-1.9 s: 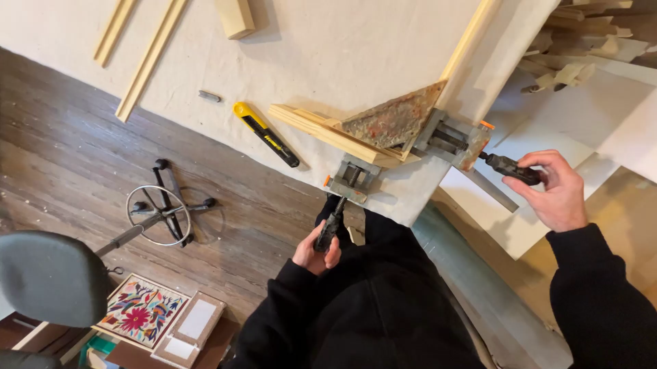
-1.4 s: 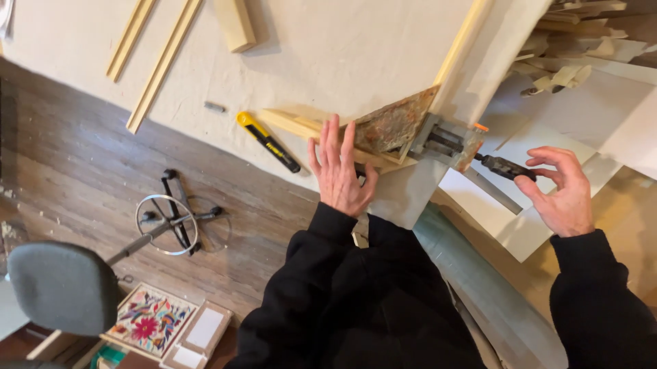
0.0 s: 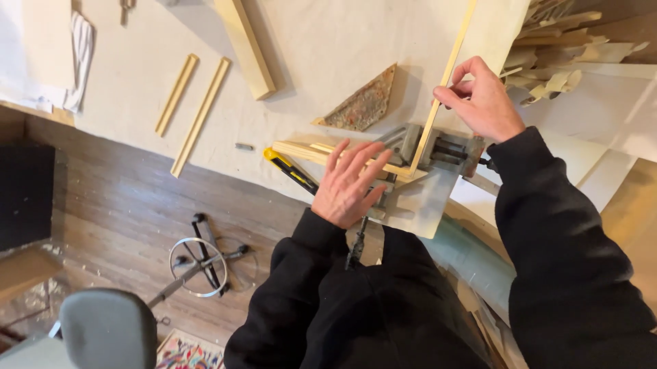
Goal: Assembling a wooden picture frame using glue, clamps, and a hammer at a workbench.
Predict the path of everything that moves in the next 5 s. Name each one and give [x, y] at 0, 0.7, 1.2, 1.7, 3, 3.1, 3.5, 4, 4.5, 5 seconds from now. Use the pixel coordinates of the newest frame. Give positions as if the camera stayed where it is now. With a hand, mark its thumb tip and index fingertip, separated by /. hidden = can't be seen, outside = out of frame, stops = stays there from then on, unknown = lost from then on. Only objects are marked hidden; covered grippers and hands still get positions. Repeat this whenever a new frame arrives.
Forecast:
yellow and black utility knife: [292, 171] [292, 171] [292, 171] [292, 171] [292, 171] [292, 171] [309, 169] [365, 228] [440, 208] [432, 210]
L-shaped joined wooden frame half: [439, 97] [34, 233] outside [72, 140] [172, 71] stops
left hand: [381, 188]/[385, 149] [113, 218]/[71, 191] [19, 261]/outside [34, 190]/outside [230, 130]/[230, 127] [240, 129]/[236, 112] [288, 166]/[304, 158] [371, 240]/[373, 216] [393, 180]/[407, 160] [394, 182]/[411, 165]
right hand: [437, 92]/[454, 84] [189, 228]/[188, 177] [87, 249]/[71, 210] [186, 222]/[179, 199] [333, 248]/[330, 258] [330, 253]/[328, 255] [348, 249]/[349, 244] [381, 240]/[380, 212] [436, 195]/[438, 182] [430, 194]/[434, 178]

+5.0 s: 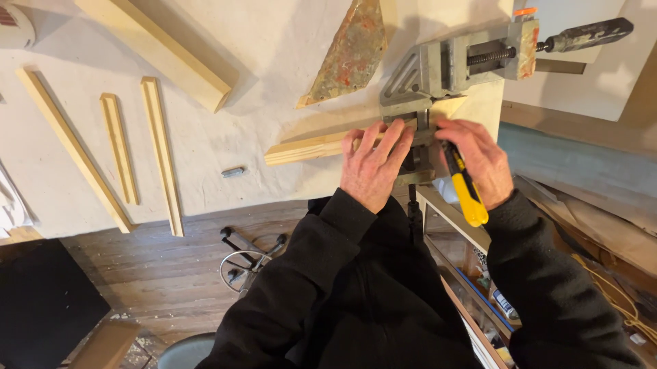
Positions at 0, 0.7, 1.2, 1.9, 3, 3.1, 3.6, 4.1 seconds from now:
yellow and black utility knife: [463, 182] [473, 177] [473, 182] [540, 180] [88, 125] [93, 127] outside [143, 28]
long wooden frame strip: [162, 156] [162, 156] [162, 156] [162, 156] [162, 156] [162, 156] [170, 152] [167, 200]
left hand: [398, 157]/[409, 129] [397, 156]/[410, 128] [399, 160]/[409, 130] [409, 169]/[411, 140] [188, 287]/[204, 286] [166, 284]/[161, 270] [154, 207]/[141, 203] [169, 208]/[153, 195]
right hand: [446, 150]/[444, 132] [449, 148]/[448, 132] [448, 147]/[446, 133] [472, 155]/[482, 142] [135, 122]/[142, 87] [127, 115]/[117, 86] [235, 29]/[262, 10] [158, 189]/[126, 164]

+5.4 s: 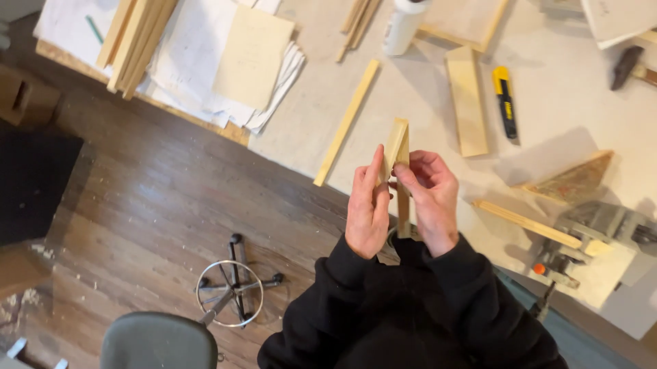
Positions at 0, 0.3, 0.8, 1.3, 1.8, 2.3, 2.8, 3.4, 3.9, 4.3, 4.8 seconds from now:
white glue bottle: [403, 25] [403, 25] [403, 25] [403, 25] [403, 25] [403, 25] [403, 25] [451, 39] outside [653, 112] [650, 148]
long wooden frame strip: [390, 164] [413, 157] [421, 209] [437, 229] [366, 202] [340, 191] [297, 201] [260, 230] [301, 214] [315, 224] [323, 229]
short wooden frame strip: [402, 174] [427, 153] [468, 193] [493, 215] [423, 184] [392, 175] [335, 182] [294, 200] [350, 199] [368, 224] [373, 236]
left hand: [381, 188]/[378, 147] [405, 192]/[400, 141] [458, 221]/[465, 167] [492, 237]/[508, 193] [416, 196]/[413, 160] [386, 185]/[389, 152] [340, 187]/[334, 154] [298, 206]/[285, 176] [349, 216]/[348, 183] [358, 243]/[371, 205] [368, 251]/[383, 218]
right hand: [397, 168]/[403, 156] [420, 165]/[424, 154] [484, 185]/[493, 170] [510, 209]/[532, 184] [435, 172]/[447, 156] [403, 158]/[411, 147] [438, 51]/[374, 47] [454, 45]/[446, 31] outside outside outside

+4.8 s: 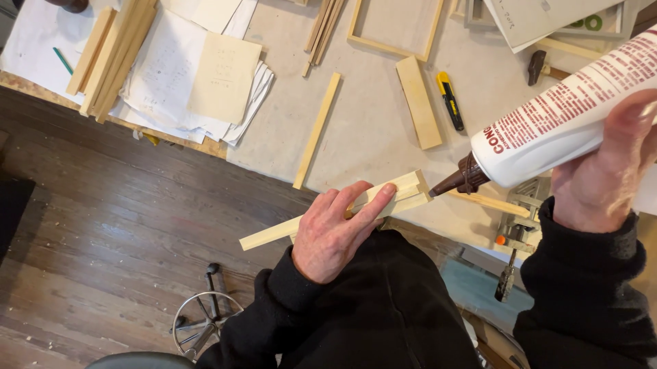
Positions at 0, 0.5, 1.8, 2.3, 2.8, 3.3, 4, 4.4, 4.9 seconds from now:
white glue bottle: [570, 113] [554, 113] [442, 13] [379, 40] [364, 42] stops
long wooden frame strip: [331, 212] [327, 212] [288, 223] [257, 236] [292, 198] [402, 226] [455, 259] stops
short wooden frame strip: [375, 213] [372, 215] [327, 215] [294, 222] [320, 209] [431, 248] [481, 283] stops
left hand: [375, 223]/[390, 185] [369, 225]/[388, 186] [335, 224]/[338, 185] [302, 235]/[299, 196] [332, 220]/[349, 181] [432, 257]/[472, 228] [483, 291]/[529, 264] stops
right hand: [624, 125]/[607, 89] [599, 120]/[585, 93] [424, 20]/outside [365, 60]/[366, 56] [419, 175]/[398, 160] [514, 251]/[500, 228] [574, 280]/[553, 257] [590, 284]/[565, 257] [593, 314]/[571, 295]

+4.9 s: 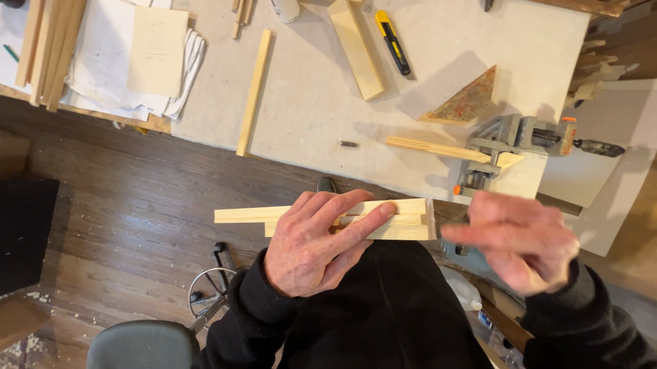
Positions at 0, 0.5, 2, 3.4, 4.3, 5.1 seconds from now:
long wooden frame strip: [320, 211] [306, 212] [315, 210] [313, 216] [317, 219] [322, 204]
short wooden frame strip: [351, 233] [344, 224] [349, 225] [347, 230] [350, 234] [352, 217]
left hand: [367, 240]/[391, 204] [358, 228]/[384, 190] [360, 234]/[389, 194] [354, 241]/[382, 201] [363, 245]/[384, 206] [361, 222]/[376, 183]
right hand: [481, 247]/[453, 230] [451, 244]/[430, 210] [462, 251]/[427, 201] [501, 264]/[450, 220] [488, 241]/[436, 194] [495, 201]/[447, 184]

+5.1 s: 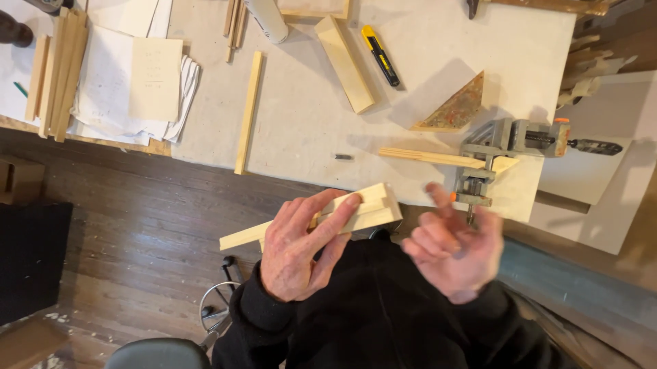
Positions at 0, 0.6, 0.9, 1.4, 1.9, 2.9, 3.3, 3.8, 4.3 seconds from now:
paint-stained triangular plate: [458, 108] [458, 108] [458, 108] [458, 108] [458, 108] [458, 108] [458, 108] [488, 114] [505, 126]
long wooden frame strip: [303, 218] [353, 228] [344, 235] [353, 228] [370, 214] [513, 96] [512, 94] [519, 98] [517, 92]
short wooden frame strip: [339, 228] [377, 231] [376, 231] [383, 238] [399, 237] [444, 157] [453, 160] stops
left hand: [344, 233]/[353, 195] [379, 236]/[391, 207] [383, 237]/[396, 208] [393, 247]/[421, 219] [408, 249]/[451, 235] [457, 164]/[461, 151] [459, 139]/[463, 130] [463, 124]/[469, 105] [491, 129]/[500, 108]
right hand: [481, 205]/[431, 191] [375, 252]/[371, 227] [423, 262]/[427, 250] [493, 256]/[484, 253] [543, 295]/[515, 318] [516, 88]/[522, 76] [514, 85]/[523, 75] [523, 98]/[529, 86] [519, 99]/[521, 85]

